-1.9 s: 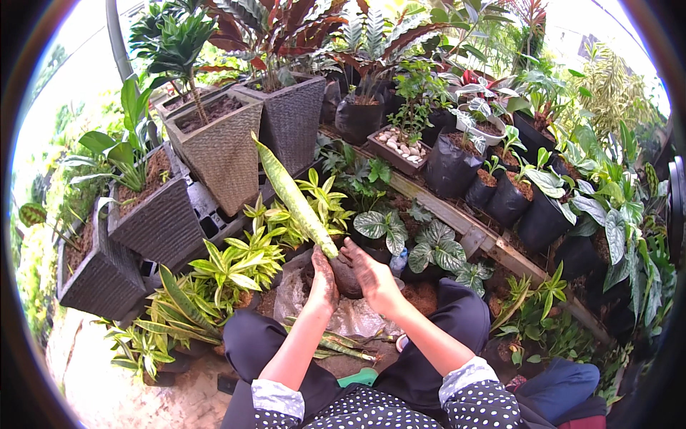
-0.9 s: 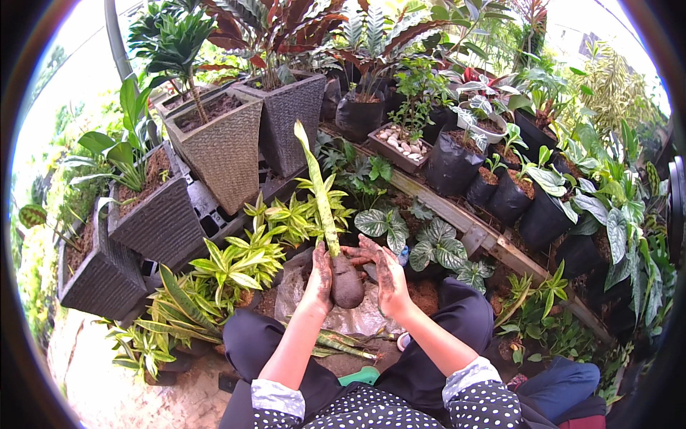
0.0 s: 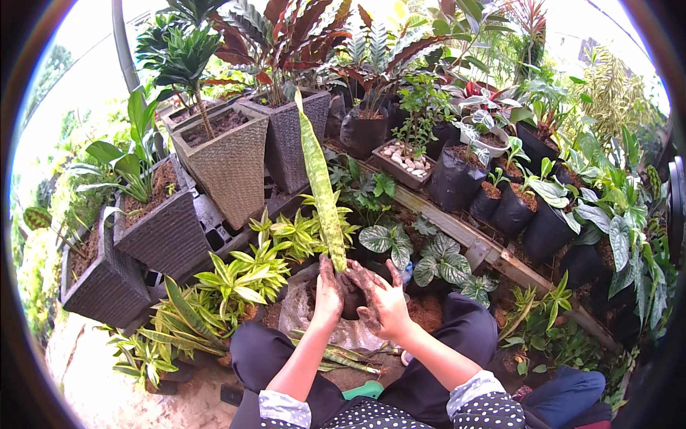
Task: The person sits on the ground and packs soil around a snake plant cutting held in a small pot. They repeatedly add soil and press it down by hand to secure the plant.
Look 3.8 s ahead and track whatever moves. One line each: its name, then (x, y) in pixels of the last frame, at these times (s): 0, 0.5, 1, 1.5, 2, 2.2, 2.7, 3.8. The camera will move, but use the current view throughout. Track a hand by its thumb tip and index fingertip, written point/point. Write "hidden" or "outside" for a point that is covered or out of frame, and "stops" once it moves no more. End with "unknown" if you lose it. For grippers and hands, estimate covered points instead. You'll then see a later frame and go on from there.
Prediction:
left hand: (318, 259)/(345, 260) (321, 259)/(349, 257) (341, 262)/(343, 248) (326, 262)/(338, 249) (332, 264)/(339, 250) (340, 265)/(342, 250) (320, 255)/(338, 255) (337, 255)/(336, 254)
right hand: (355, 307)/(357, 268) (354, 305)/(359, 262) (364, 276)/(376, 241) (350, 278)/(351, 254) (352, 281)/(352, 253) (358, 279)/(356, 251) (358, 281)/(355, 251) (344, 292)/(349, 260)

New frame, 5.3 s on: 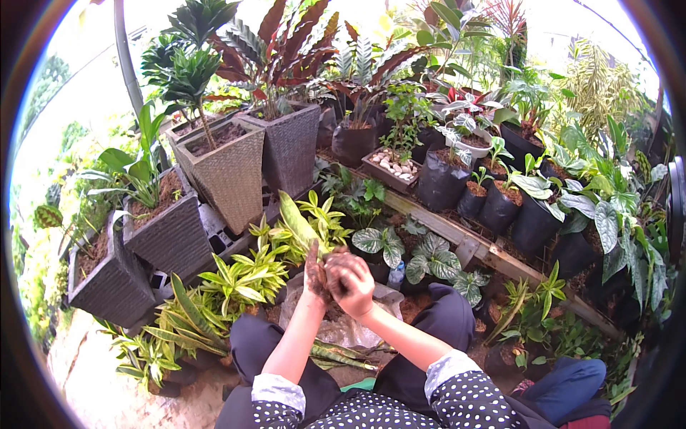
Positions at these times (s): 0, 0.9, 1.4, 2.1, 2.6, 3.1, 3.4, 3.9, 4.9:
snake plant cutting with soil ball: (331, 279) (338, 297) (343, 303) (341, 306) (347, 295) (342, 303) (338, 294) (347, 300) (348, 302)
left hand: (317, 242)/(337, 248) (320, 265)/(336, 266) (323, 275)/(349, 273) (322, 269)/(341, 275) (327, 265)/(354, 264) (335, 273)/(340, 276) (328, 269)/(337, 264) (318, 278)/(343, 273) (329, 285)/(347, 279)
right hand: (331, 272)/(334, 265) (341, 306)/(346, 287) (355, 311)/(366, 284) (350, 314)/(351, 296) (369, 298)/(359, 286) (347, 304)/(347, 285) (346, 293)/(348, 272) (371, 282)/(367, 270) (368, 283)/(360, 274)

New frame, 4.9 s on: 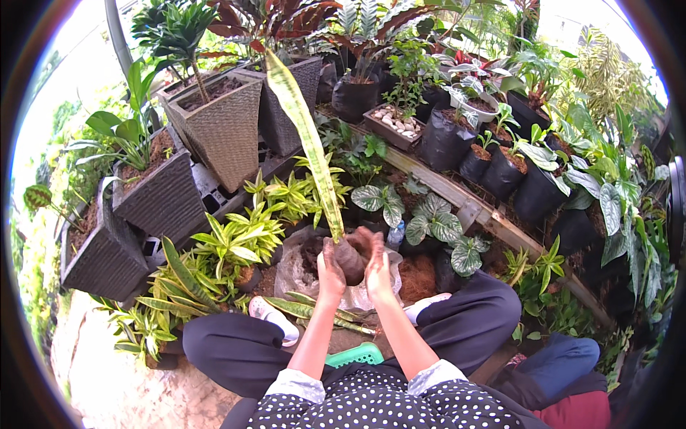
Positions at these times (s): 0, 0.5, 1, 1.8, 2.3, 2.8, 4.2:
left hand: (328, 243)/(347, 237) (317, 242)/(348, 236) (312, 251)/(319, 234) (331, 236)/(343, 234) (329, 233)/(347, 235) (330, 237)/(338, 252) (326, 220)/(337, 232)
right hand: (369, 241)/(360, 232) (360, 239)/(349, 233) (354, 241)/(340, 253) (371, 245)/(351, 242) (371, 244)/(349, 241) (363, 249)/(339, 249) (365, 263)/(355, 260)

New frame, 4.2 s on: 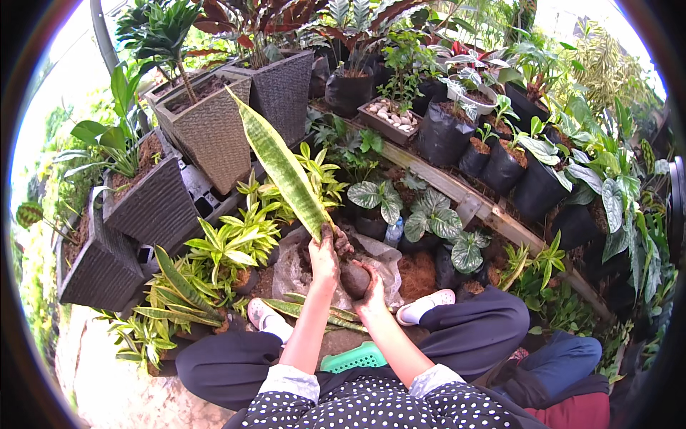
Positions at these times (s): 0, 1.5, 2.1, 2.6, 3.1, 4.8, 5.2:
snake plant cutting with soil ball: (353, 277) (348, 264) (348, 258) (341, 262) (342, 269) (336, 293) (324, 285)
left hand: (324, 222)/(336, 233) (322, 243)/(335, 225) (327, 237)/(349, 235) (329, 233)/(343, 235) (320, 241)/(350, 234) (321, 275)/(332, 280) (311, 272)/(320, 276)
right hand: (365, 264)/(356, 261) (367, 251)/(352, 246) (364, 245)/(359, 227) (368, 250)/(366, 227) (371, 247)/(359, 228) (364, 268)/(363, 268) (340, 263)/(339, 251)

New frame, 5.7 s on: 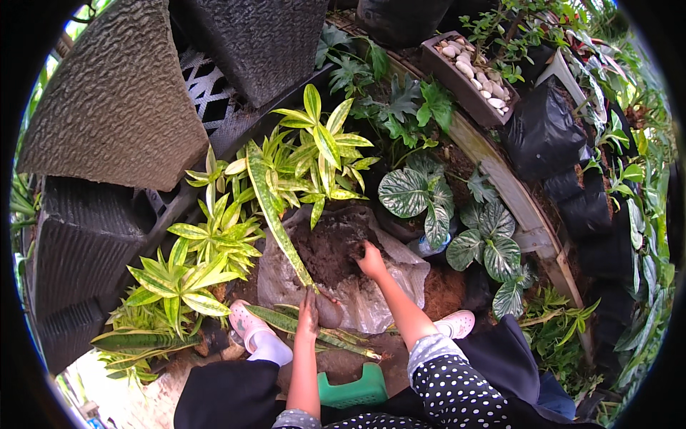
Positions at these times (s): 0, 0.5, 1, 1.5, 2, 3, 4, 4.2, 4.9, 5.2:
snake plant cutting with soil ball: (327, 310) (329, 309) (327, 310) (327, 309) (327, 308) (354, 347) (299, 382) (290, 371) (293, 369) (283, 368)
handful of dark soil: hidden hidden hidden (355, 251) (349, 260) (377, 276) (435, 296) (436, 297) (423, 309) (420, 319)
left hand: (308, 287)/(322, 291) (311, 284)/(325, 289) (309, 286)/(322, 290) (308, 286)/(322, 290) (308, 285)/(322, 290) (328, 317)/(350, 326) (283, 356)/(309, 359) (275, 336)/(301, 344) (274, 327)/(302, 339) (261, 330)/(290, 338)
right hand: (354, 255)/(357, 243) (360, 259)/(362, 250) (357, 266)/(357, 249) (355, 256)/(359, 246) (347, 264)/(349, 250) (374, 257)/(365, 250) (446, 287)/(430, 259) (451, 284)/(439, 272) (439, 295)/(407, 276) (441, 297)/(416, 287)

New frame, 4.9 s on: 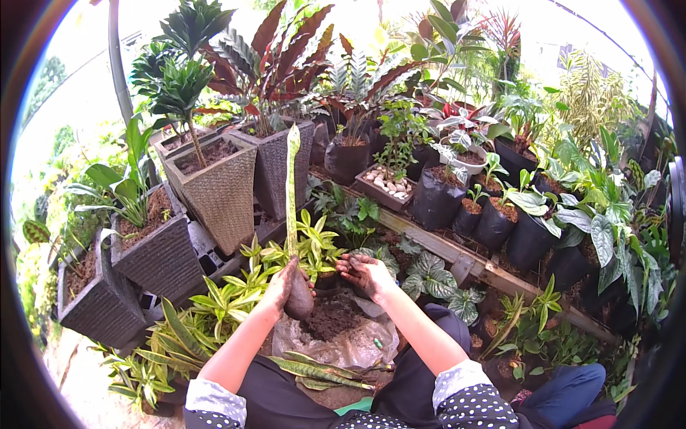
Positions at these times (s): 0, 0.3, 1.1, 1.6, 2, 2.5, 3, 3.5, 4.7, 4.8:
handful of dark soil: (355, 269) (355, 275) (355, 280) (369, 282) (370, 282) (361, 279) (350, 275) stops
right hand: (354, 254)/(344, 257) (358, 257)/(348, 259) (354, 272)/(349, 268) (374, 273)/(362, 267) (371, 276)/(364, 270) (357, 271)/(352, 268) (353, 272)/(343, 266) (348, 275)/(342, 271) (356, 267)/(346, 267) (356, 266)/(346, 267)

